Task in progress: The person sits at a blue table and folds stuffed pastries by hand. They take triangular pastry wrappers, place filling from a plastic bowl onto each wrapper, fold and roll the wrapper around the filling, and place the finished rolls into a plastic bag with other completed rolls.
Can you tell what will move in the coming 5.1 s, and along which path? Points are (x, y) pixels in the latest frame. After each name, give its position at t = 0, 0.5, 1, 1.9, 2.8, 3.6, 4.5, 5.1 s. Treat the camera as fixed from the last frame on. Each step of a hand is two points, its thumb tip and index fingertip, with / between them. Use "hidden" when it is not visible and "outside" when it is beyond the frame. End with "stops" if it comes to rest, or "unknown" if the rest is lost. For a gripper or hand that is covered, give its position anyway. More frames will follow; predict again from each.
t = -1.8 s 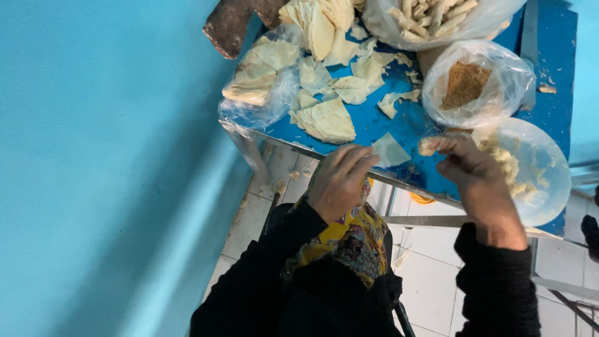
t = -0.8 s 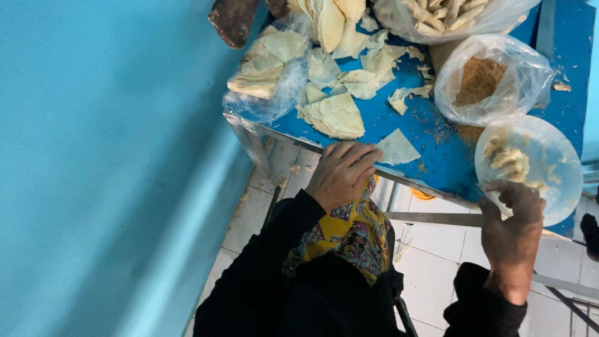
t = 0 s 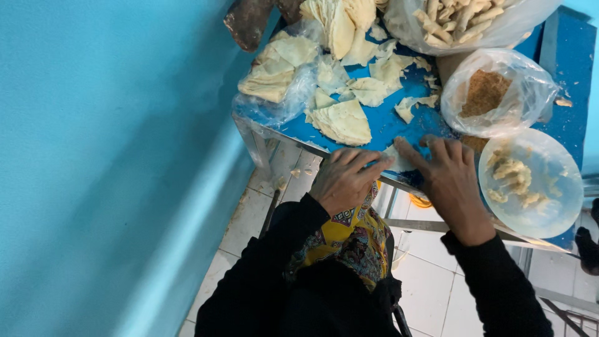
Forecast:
triangular pastry wrapper: (398, 159) (405, 162) (404, 158) (387, 160) (409, 160) (408, 154) stops
left hand: (374, 176)/(388, 160) (377, 177)/(392, 164) (381, 173)/(393, 159) (383, 161)/(376, 158) (395, 176)/(402, 166) (397, 177)/(397, 168) (401, 160)/(409, 152) (400, 152)/(405, 151)
right hand: (421, 167)/(398, 139) (441, 151)/(425, 142) (462, 81)/(483, 58) (396, 160)/(405, 151) (434, 166)/(441, 144) (417, 173)/(425, 151) (412, 162)/(419, 136) (418, 155)/(426, 132)

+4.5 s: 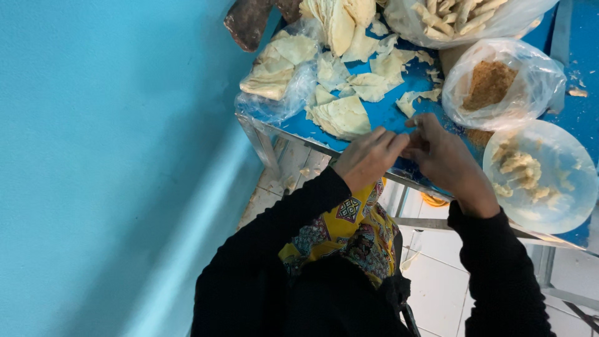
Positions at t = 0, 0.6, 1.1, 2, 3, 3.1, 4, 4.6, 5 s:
torn pastry wrapper pieces: (369, 87) (369, 87) (369, 87) (369, 87) (369, 87) (369, 87) (374, 76) (351, 59) (343, 49)
left hand: (395, 151)/(402, 142) (394, 143)/(400, 142) (395, 149)/(398, 142) (406, 143)/(398, 107) (334, 128)/(337, 118) (334, 126)/(333, 113) (376, 51)/(373, 42) (352, 33)/(355, 18) (345, 33)/(345, 6)
right hand: (405, 152)/(410, 125) (411, 146)/(418, 122) (417, 148)/(419, 132) (425, 157)/(416, 113) (378, 62)/(392, 37) (396, 59)/(407, 21) (379, 41)/(391, 18) outside (394, 5)/outside

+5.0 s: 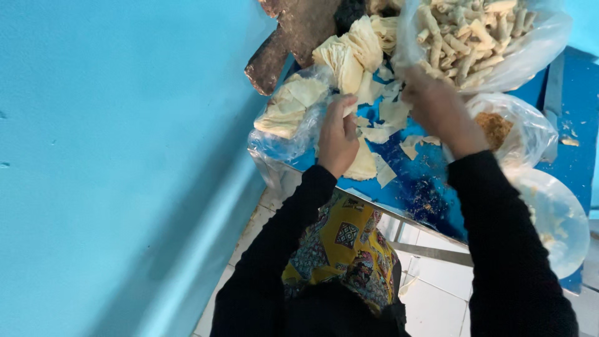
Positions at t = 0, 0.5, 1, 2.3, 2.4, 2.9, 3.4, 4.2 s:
triangular pastry wrapper: hidden hidden hidden (400, 65) (406, 67) (406, 100) (441, 133) (412, 182)
torn pastry wrapper pieces: (351, 111) (355, 114) (355, 101) (351, 94) (353, 92) (378, 96) (347, 100) (347, 100)
left hand: (355, 111)/(356, 90) (350, 100)/(358, 86) (356, 93)/(359, 71) (363, 101)/(368, 94) (364, 98)/(370, 86) (396, 83)/(398, 72) (431, 155)/(437, 122) (394, 192)/(403, 185)
right hand: (401, 91)/(389, 64) (412, 76)/(406, 45) (420, 65)/(418, 29) (406, 55)/(412, 24) (418, 57)/(420, 28) (420, 93)/(433, 63) (449, 136)/(481, 104) (459, 193)/(446, 170)

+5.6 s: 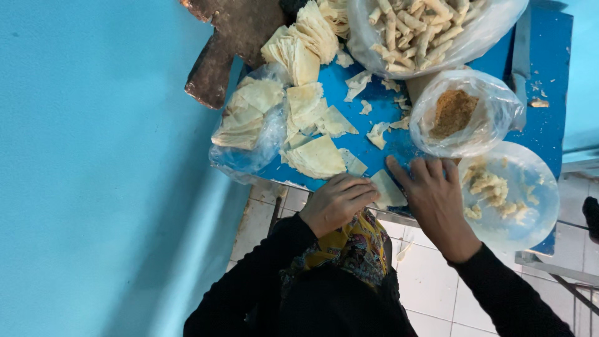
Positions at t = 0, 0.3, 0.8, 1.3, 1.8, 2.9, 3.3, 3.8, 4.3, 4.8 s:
triangular pastry wrapper: (387, 189) (387, 192) (383, 191) (384, 191) (387, 193) (375, 186) (375, 189) (377, 190) (374, 192) (370, 191)
left hand: (364, 202)/(375, 193) (366, 205)/(375, 194) (360, 202)/(371, 194) (363, 204)/(372, 195) (366, 201)/(375, 195) (358, 199)/(363, 193) (357, 202)/(364, 191) (362, 208)/(371, 191) (363, 212)/(369, 199) (362, 209)/(366, 200)
right hand: (410, 182)/(390, 158) (400, 194)/(377, 172) (407, 188)/(386, 165) (408, 184)/(388, 165) (458, 117)/(448, 105) (387, 200)/(377, 189) (396, 199)/(401, 185) (395, 196)/(399, 177) (390, 198)/(393, 176) (378, 215)/(381, 182)

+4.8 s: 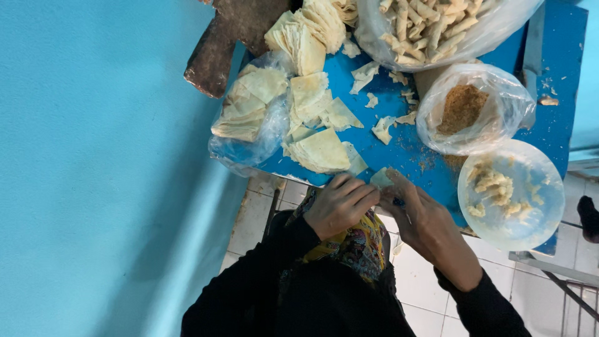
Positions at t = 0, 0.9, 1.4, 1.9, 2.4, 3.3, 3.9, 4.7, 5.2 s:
triangular pastry wrapper: (381, 183) (398, 183) (401, 179) (398, 179) (400, 178) (401, 172) (401, 167) hidden hidden
left hand: (371, 201)/(376, 192) (384, 194)/(387, 190) (386, 194)/(390, 188) (378, 184)/(379, 183) (377, 192)/(377, 189) (374, 181)/(366, 147) (333, 172)/(334, 150) (324, 162)/(318, 141) (328, 155)/(321, 131)
right hand: (389, 207)/(393, 173) (401, 195)/(403, 166) (406, 198)/(413, 170) (409, 188)/(407, 160) (411, 191)/(415, 169) (415, 185)/(415, 152) (429, 178)/(408, 139) (415, 106)/(416, 62) (357, 142)/(362, 107)

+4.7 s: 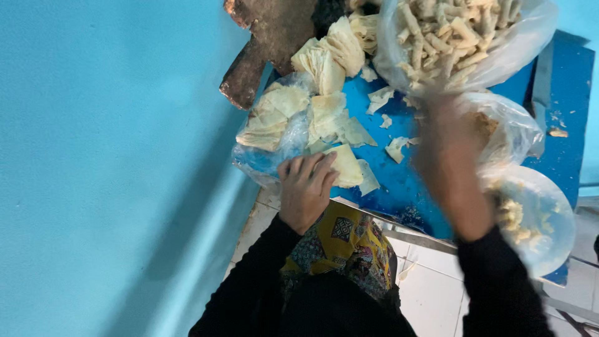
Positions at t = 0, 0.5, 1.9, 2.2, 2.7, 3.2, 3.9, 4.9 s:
triangular pastry wrapper: hidden (356, 154) (397, 198) (397, 198) (398, 198) (391, 196) (390, 197) (397, 198)
left hand: (337, 173)/(333, 153) (341, 167)/(336, 144) (483, 225)/(469, 198) (484, 217)/(473, 199) (395, 228)/(397, 215) (367, 214)/(376, 199) (365, 174)/(369, 175) (375, 204)/(380, 196)
right hand: (422, 126)/(424, 87) (368, 157)/(374, 126) (528, 249)/(508, 218) (523, 236)/(492, 215) (445, 217)/(424, 192) (418, 194)/(400, 173) (422, 195)/(413, 179) (464, 187)/(442, 168)

